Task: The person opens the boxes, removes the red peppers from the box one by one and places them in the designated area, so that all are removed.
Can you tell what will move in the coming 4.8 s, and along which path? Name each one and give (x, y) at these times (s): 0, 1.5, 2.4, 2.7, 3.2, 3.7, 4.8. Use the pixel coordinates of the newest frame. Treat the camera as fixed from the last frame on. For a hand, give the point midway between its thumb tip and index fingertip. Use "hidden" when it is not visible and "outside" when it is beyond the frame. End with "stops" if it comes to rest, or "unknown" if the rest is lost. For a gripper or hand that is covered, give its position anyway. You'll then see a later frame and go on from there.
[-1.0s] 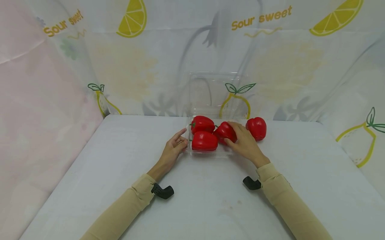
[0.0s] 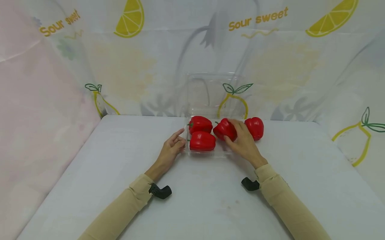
red bell pepper: (225, 130) (238, 123) (253, 119) (259, 117) (265, 116) (271, 117) (277, 120)
right hand: (223, 130) (238, 121) (253, 116) (259, 115) (266, 114) (273, 113) (281, 115)

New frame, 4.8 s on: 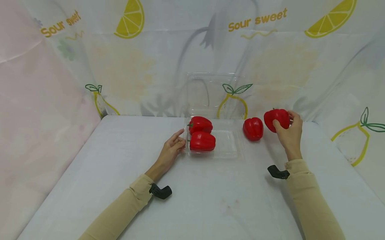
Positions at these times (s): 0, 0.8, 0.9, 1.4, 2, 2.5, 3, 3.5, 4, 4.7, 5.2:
red bell pepper: (277, 121) (276, 125) (275, 126) (273, 128) stops
right hand: (280, 115) (279, 120) (279, 121) (276, 123) (274, 124) (273, 125) (273, 125) (273, 124) (274, 121) (269, 117) (259, 118)

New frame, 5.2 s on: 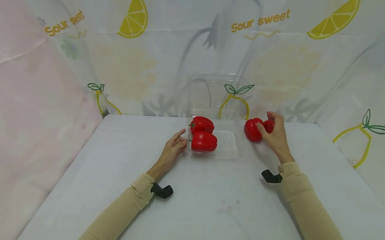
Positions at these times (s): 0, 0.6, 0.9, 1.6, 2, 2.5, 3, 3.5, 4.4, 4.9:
right hand: (261, 119) (247, 123) (244, 125) (229, 132) (216, 137) (205, 139) (198, 142) (199, 141) (201, 136) (202, 134)

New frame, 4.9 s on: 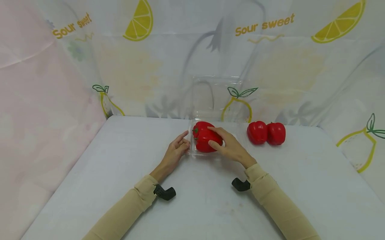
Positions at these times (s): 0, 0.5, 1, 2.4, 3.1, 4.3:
red bell pepper: (209, 141) (210, 139) (213, 138) (221, 136) (230, 133) (247, 133)
right hand: (205, 136) (206, 135) (210, 135) (218, 133) (229, 129) (249, 127)

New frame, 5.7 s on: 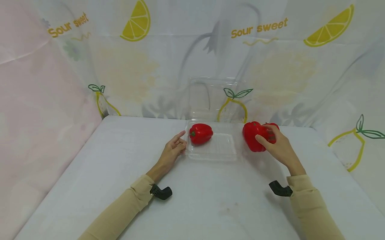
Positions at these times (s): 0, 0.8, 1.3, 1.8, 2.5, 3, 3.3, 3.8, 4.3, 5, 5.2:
red bell pepper: (256, 139) (259, 148) (259, 151) stops
right hand: (258, 132) (259, 142) (258, 146) (257, 145) (257, 145) (257, 145) (257, 144) (258, 141) (251, 139) (235, 139) (230, 140)

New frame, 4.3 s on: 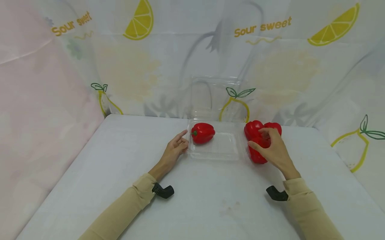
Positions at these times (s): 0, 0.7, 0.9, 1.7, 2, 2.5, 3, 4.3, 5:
right hand: (253, 139) (237, 138) (232, 139) (219, 140) (212, 139) (203, 136) stops

